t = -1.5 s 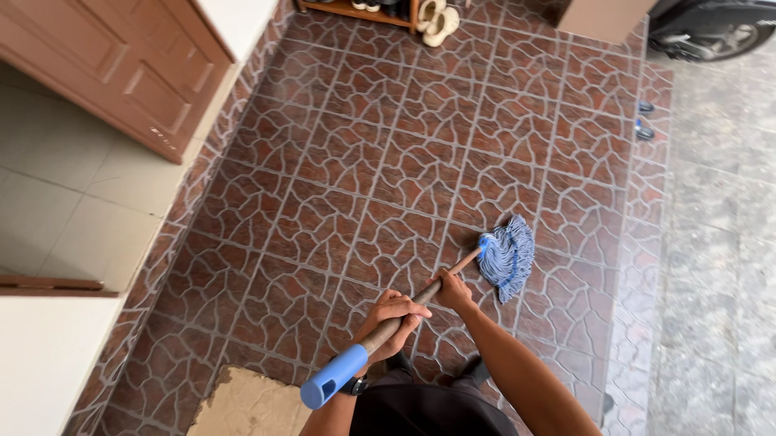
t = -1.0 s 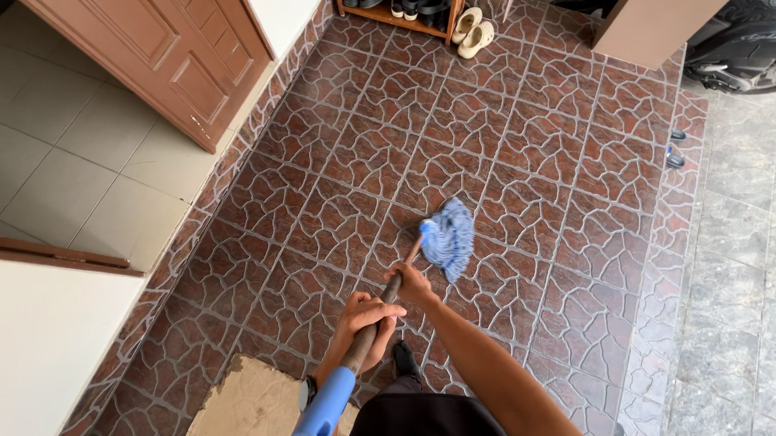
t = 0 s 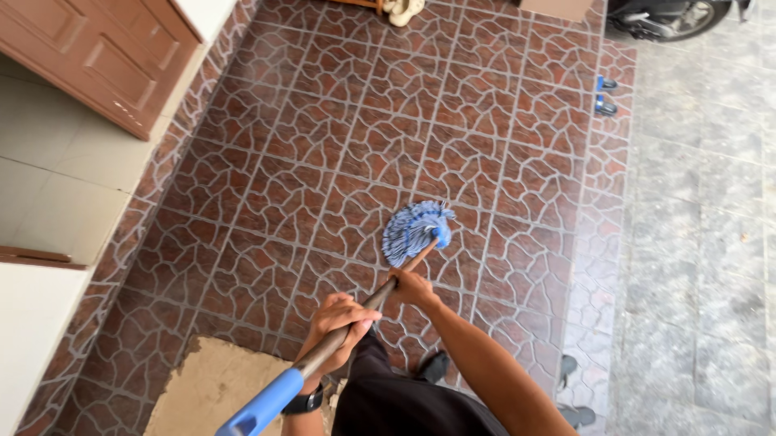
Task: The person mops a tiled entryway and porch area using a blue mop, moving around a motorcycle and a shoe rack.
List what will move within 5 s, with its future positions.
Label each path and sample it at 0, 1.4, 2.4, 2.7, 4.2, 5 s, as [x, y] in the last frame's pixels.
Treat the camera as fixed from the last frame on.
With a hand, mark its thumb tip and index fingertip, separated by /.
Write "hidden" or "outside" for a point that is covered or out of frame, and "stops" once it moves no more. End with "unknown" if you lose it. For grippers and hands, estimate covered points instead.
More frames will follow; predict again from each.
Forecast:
blue string mop with wooden handle: [381, 294] [355, 322] [274, 351] [315, 373] [318, 404] [222, 428]
left hand: [370, 320]/[376, 315] [321, 358]/[329, 361] [237, 401]/[247, 398] outside/[294, 430] outside outside
right hand: [391, 287]/[389, 278] [371, 307]/[375, 295] [291, 329]/[298, 323] [335, 351]/[333, 338] [342, 370]/[350, 363] [245, 394]/[255, 385]

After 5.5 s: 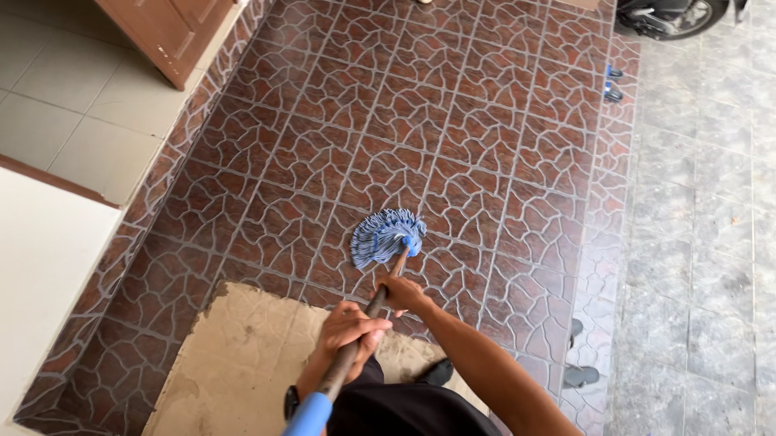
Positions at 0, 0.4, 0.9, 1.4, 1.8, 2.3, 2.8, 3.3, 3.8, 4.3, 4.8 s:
blue string mop with wooden handle: [377, 300] [422, 307] [445, 326] [359, 319] [299, 305] [252, 349] [343, 382] [442, 374] [403, 374] [303, 346] [234, 355]
left hand: [381, 326]/[387, 321] [418, 340]/[427, 336] [432, 355]/[438, 356] [325, 352]/[332, 354] [254, 350]/[261, 351] [214, 414]/[221, 413] outside [430, 419]/[437, 423] [374, 415]/[381, 422] [260, 397]/[264, 401] [181, 414]/[189, 413]
right hand: [370, 295]/[379, 294] [430, 298]/[426, 291] [455, 314]/[456, 304] [373, 308]/[378, 302] [316, 287]/[326, 288] [263, 328]/[276, 324] [351, 357]/[354, 348] [445, 354]/[447, 346] [416, 354]/[417, 348] [324, 324]/[328, 318] [246, 339]/[263, 338]

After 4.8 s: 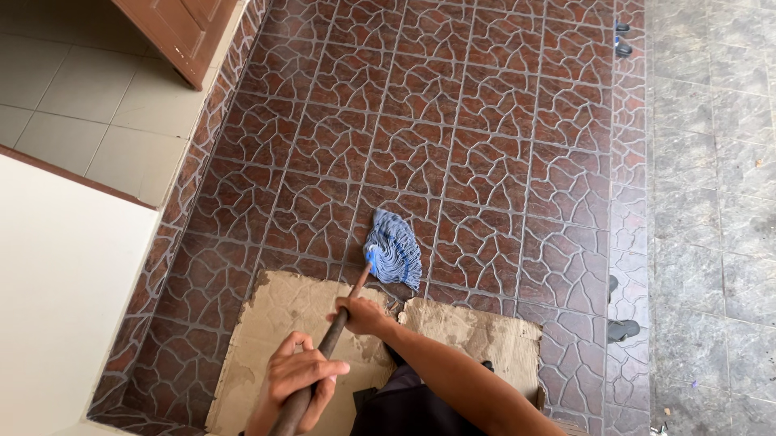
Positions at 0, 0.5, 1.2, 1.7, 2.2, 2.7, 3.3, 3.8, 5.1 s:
blue string mop with wooden handle: [336, 327] [400, 296] [502, 252] [517, 317] [519, 263] [528, 180] [550, 127] [577, 160] [587, 43]
left hand: [332, 371]/[342, 367] [398, 316]/[403, 313] [499, 235]/[508, 235] [513, 289]/[523, 294] [517, 238]/[525, 241] [525, 155]/[532, 158] [571, 80]/[580, 81] [581, 114]/[589, 115] outside
right hand: [326, 319]/[341, 318] [404, 294]/[403, 291] [493, 255]/[499, 258] [510, 328]/[518, 327] [514, 271]/[517, 282] [511, 198]/[523, 198] [525, 161]/[530, 157] [561, 195]/[565, 196] [574, 80]/[572, 86]

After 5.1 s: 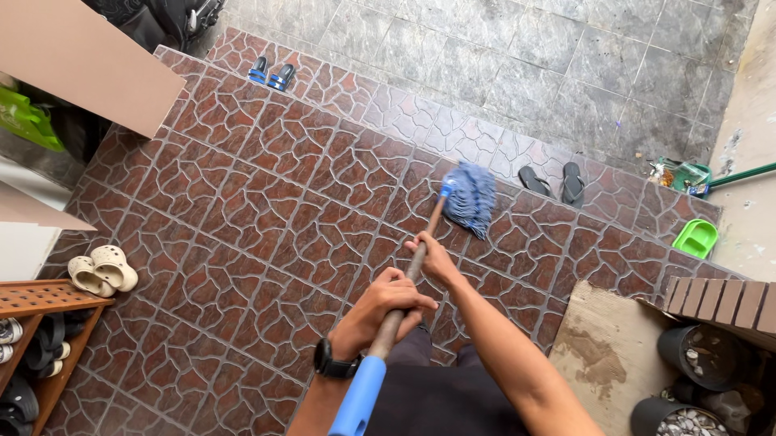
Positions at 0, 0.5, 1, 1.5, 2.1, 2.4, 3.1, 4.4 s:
blue string mop with wooden handle: [416, 262] [438, 264] [512, 282] [451, 280] [340, 268] [331, 273] [414, 261] [410, 237]
left hand: [420, 311]/[432, 308] [439, 299]/[450, 290] [506, 312]/[520, 312] [429, 314]/[442, 318] [318, 318]/[327, 312] [321, 320]/[326, 317] [410, 297]/[416, 296] [389, 258]/[397, 255]
right hand: [409, 244]/[414, 246] [430, 258]/[439, 256] [502, 272]/[512, 272] [449, 266]/[459, 271] [344, 254]/[353, 256] [334, 270]/[342, 264] [406, 253]/[417, 255] [417, 233]/[422, 229]

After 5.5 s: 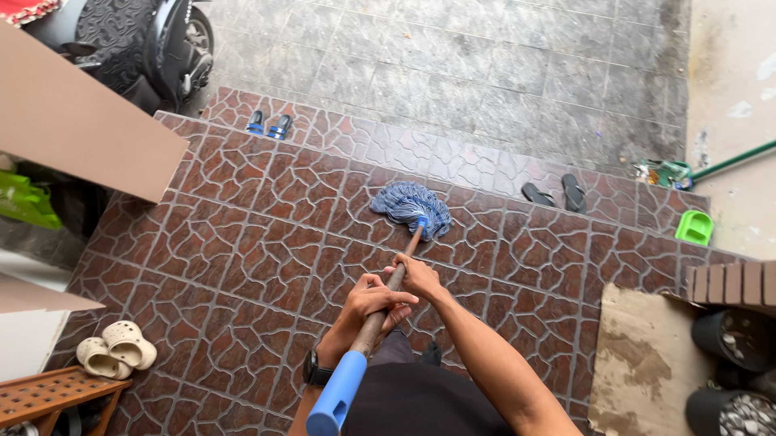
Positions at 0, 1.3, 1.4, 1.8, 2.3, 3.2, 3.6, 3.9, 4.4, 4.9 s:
blue string mop with wooden handle: [396, 279] [424, 292] [403, 288] [321, 284] [270, 297] [382, 275] [411, 287] [375, 272] [283, 270] [259, 283]
left hand: [411, 311]/[413, 299] [407, 317]/[413, 315] [383, 314]/[389, 311] [299, 311]/[304, 308] [255, 327]/[261, 322] [359, 292]/[365, 284] [385, 302]/[391, 301] [345, 288]/[350, 286] [248, 296]/[251, 294] [242, 308]/[241, 304]
right hand: [389, 271]/[395, 266] [427, 280]/[439, 287] [408, 275]/[419, 282] [330, 269]/[339, 276] [277, 291]/[286, 289] [388, 270]/[395, 273] [422, 277]/[430, 282] [388, 262]/[395, 269] [301, 260]/[312, 263] [273, 283]/[281, 274]

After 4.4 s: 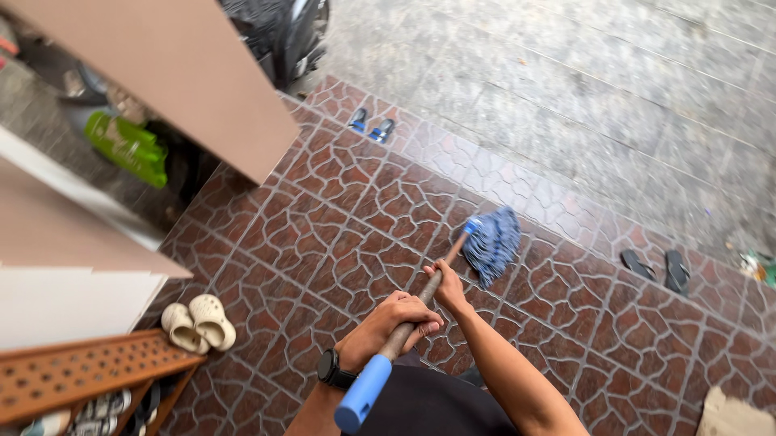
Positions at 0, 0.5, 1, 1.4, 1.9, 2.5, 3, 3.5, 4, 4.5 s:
blue string mop with wooden handle: [430, 287] [406, 295] [460, 307] [496, 316] [446, 328] [341, 300] [328, 289] [373, 246] [387, 255] [315, 287]
left hand: [437, 329]/[440, 327] [433, 342]/[432, 337] [492, 358]/[491, 349] [506, 353]/[508, 344] [427, 350]/[433, 347] [327, 333]/[332, 326] [334, 316]/[335, 302] [376, 260]/[377, 250] [376, 276]/[381, 272] [291, 312]/[296, 304]
right hand: [425, 268]/[434, 273] [394, 285]/[401, 276] [445, 295]/[452, 289] [485, 301]/[491, 299] [443, 311]/[453, 314] [347, 291]/[356, 284] [328, 283]/[337, 278] [374, 247]/[377, 241] [394, 243]/[399, 239] [327, 274]/[333, 269]

